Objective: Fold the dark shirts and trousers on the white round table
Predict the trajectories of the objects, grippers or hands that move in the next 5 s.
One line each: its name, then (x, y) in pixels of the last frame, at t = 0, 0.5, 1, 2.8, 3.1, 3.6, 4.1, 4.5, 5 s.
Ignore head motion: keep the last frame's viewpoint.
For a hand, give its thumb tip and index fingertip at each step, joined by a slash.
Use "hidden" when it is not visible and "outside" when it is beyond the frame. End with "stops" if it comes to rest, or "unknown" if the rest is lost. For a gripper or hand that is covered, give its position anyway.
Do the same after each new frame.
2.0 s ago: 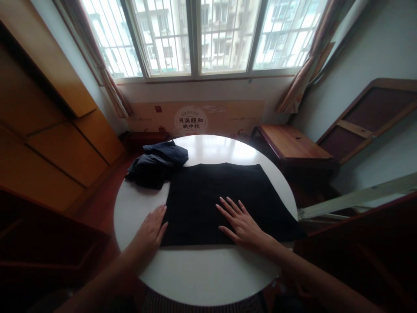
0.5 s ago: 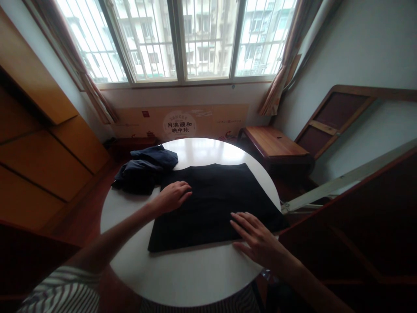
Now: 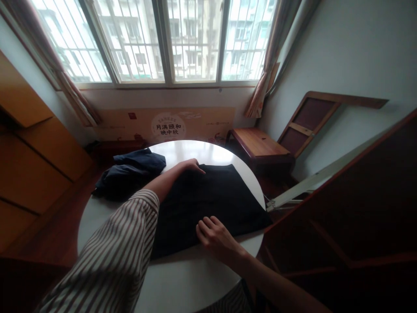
black trousers: (205, 205) (203, 206) (198, 205) (184, 198) (184, 202) (183, 203) (182, 203) (186, 202) (189, 200)
left hand: (205, 175)/(199, 171) (200, 170)/(197, 169) (218, 251)/(215, 232) (141, 176)/(142, 171) (149, 223)/(152, 210) (148, 222)/(156, 214) (151, 221)/(160, 213) (154, 210)/(160, 203) (171, 238)/(180, 227)
right hand: (202, 233)/(196, 229) (203, 236)/(196, 231) (201, 175)/(199, 174) (211, 154)/(214, 155) (213, 181)/(218, 179) (211, 191)/(213, 183) (208, 194)/(215, 192) (215, 179)/(216, 175) (220, 177)/(225, 181)

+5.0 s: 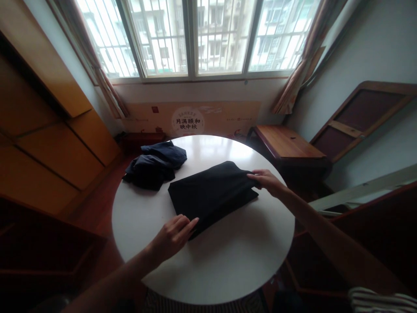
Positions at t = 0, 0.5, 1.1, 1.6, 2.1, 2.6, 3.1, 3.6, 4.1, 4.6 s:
black trousers: (212, 196) (215, 196) (210, 202) (212, 198) (209, 142) (212, 200) stops
left hand: (192, 230)/(201, 221) (206, 207)/(208, 194) (201, 191)/(201, 180) (185, 189)/(183, 185) (175, 147)/(181, 141) (178, 229)/(187, 223) (177, 177)/(177, 176) (210, 200)/(211, 187) (214, 219)/(216, 201) (217, 242)/(229, 230)
right hand: (244, 177)/(249, 180) (226, 164)/(230, 163) (202, 176)/(201, 170) (226, 173)/(225, 167) unknown

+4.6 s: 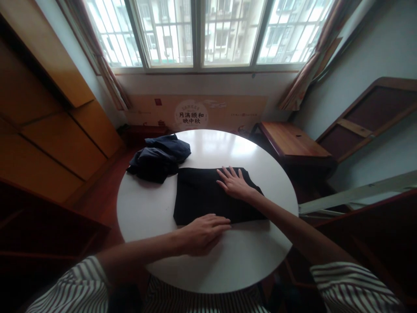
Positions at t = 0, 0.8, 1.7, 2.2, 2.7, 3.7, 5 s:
left hand: (221, 235)/(233, 224) (200, 207)/(202, 197) (222, 178)/(214, 174) (220, 172)/(215, 171) (199, 176)/(192, 181) (210, 220)/(211, 219) (214, 159)/(216, 152)
right hand: (217, 183)/(216, 171) (239, 198)/(239, 186) (221, 248)/(218, 218) unknown

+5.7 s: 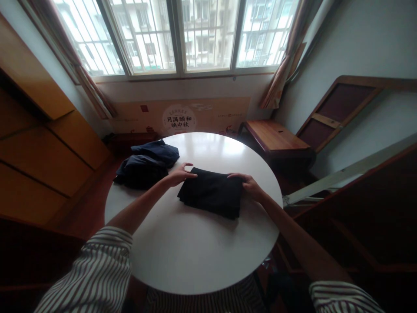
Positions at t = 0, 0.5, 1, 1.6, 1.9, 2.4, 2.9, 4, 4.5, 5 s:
black trousers: (211, 192) (212, 195) (216, 195) (216, 190) (215, 189) (217, 188) (247, 168) (252, 169) stops
navy button-up shirt: (158, 153) (158, 153) (158, 153) (158, 153) (158, 153) (158, 153) (158, 153) hidden (203, 180) (208, 186)
left hand: (199, 176)/(194, 167) (213, 180)/(217, 174) (214, 188)/(216, 176) (191, 192)/(207, 192) (221, 228)/(232, 206) (206, 215)/(214, 197) (249, 188)/(250, 175) unknown
right hand: (240, 186)/(228, 179) (216, 190)/(219, 178) (229, 186)/(229, 179) (231, 202)/(238, 210) (222, 181)/(219, 172) (221, 189)/(226, 178) (249, 167)/(249, 163) (217, 189)/(217, 179) (226, 183)/(219, 176) (210, 230)/(198, 225)

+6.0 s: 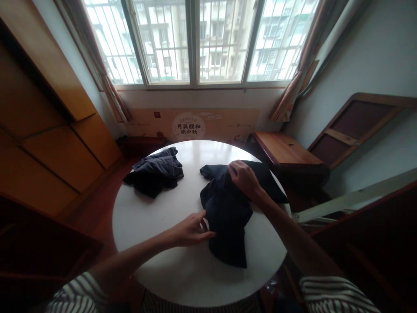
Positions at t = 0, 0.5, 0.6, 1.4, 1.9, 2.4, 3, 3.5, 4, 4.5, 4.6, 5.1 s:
navy button-up shirt: (227, 207) (225, 204) (225, 210) (221, 211) (207, 204) (211, 195) (209, 204) (210, 216) (215, 185) (211, 211) (214, 218) (208, 160)
left hand: (213, 237)/(214, 221) (209, 213)/(220, 223) (203, 193)/(214, 195) (188, 173)/(188, 181) (196, 191)/(193, 180) (160, 152)/(163, 155) (172, 169)/(170, 172) (199, 196)/(198, 188) (178, 187)/(179, 183) (197, 226)/(198, 219) (191, 230)/(184, 234) (189, 134)/(190, 128)
right hand: (230, 165)/(228, 171) (232, 233)/(228, 229) (236, 229)/(236, 232) unknown

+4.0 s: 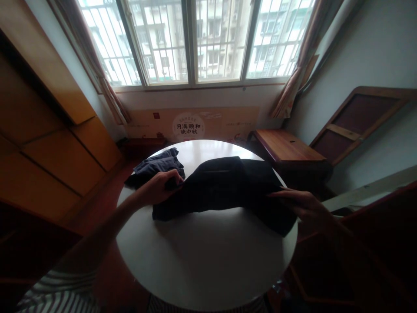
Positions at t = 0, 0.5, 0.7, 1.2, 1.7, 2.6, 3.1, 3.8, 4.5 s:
navy button-up shirt: (218, 186) (214, 212) (218, 219) (210, 160) (203, 176) (211, 202) (210, 197) (201, 193) (204, 223)
left hand: (181, 189)/(181, 184) (202, 228)/(201, 220) (195, 233)/(188, 236) (190, 134)/(191, 128) (194, 202)/(189, 201) (166, 187)/(160, 189) (159, 147)/(160, 155) (180, 234)/(181, 236) (171, 208)/(169, 218)
right hand: (275, 201)/(265, 198) (269, 217)/(260, 220) (275, 231)/(276, 238) (254, 143)/(247, 138) (215, 222)/(211, 197) (261, 219)/(248, 208) (242, 234)/(234, 217) (247, 216)/(241, 211) (251, 198)/(250, 195)

